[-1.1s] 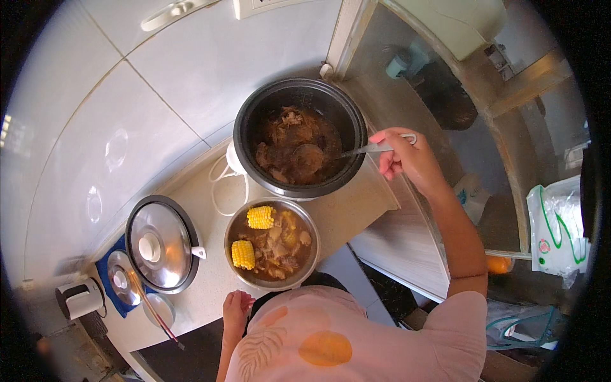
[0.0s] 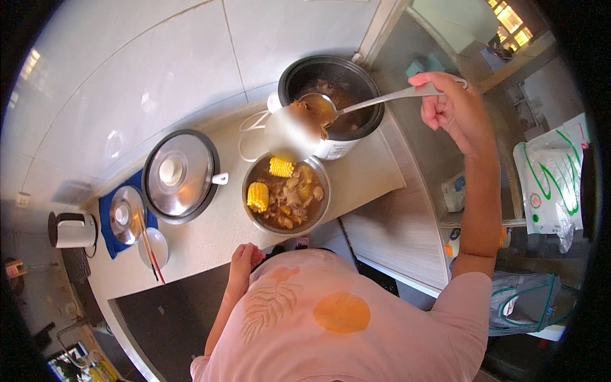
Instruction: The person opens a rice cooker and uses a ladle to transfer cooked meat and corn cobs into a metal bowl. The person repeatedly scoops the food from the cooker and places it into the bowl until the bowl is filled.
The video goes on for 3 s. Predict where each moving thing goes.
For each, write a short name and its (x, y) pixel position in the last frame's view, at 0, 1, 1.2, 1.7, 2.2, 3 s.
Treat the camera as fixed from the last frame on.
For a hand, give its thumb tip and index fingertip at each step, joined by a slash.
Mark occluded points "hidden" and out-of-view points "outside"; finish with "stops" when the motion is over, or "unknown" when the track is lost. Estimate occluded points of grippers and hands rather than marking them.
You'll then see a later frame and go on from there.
metal ladle: (370, 102) (312, 202) (315, 198) (377, 102) (374, 121) (378, 106)
chunk of cooked meat: (307, 113) (286, 207) (282, 215) stops
right hand: (433, 80)/(414, 87) (336, 234)/(330, 224) (338, 230)/(329, 219) (395, 117)/(387, 110) (385, 125)/(377, 125) (410, 96)/(397, 102)

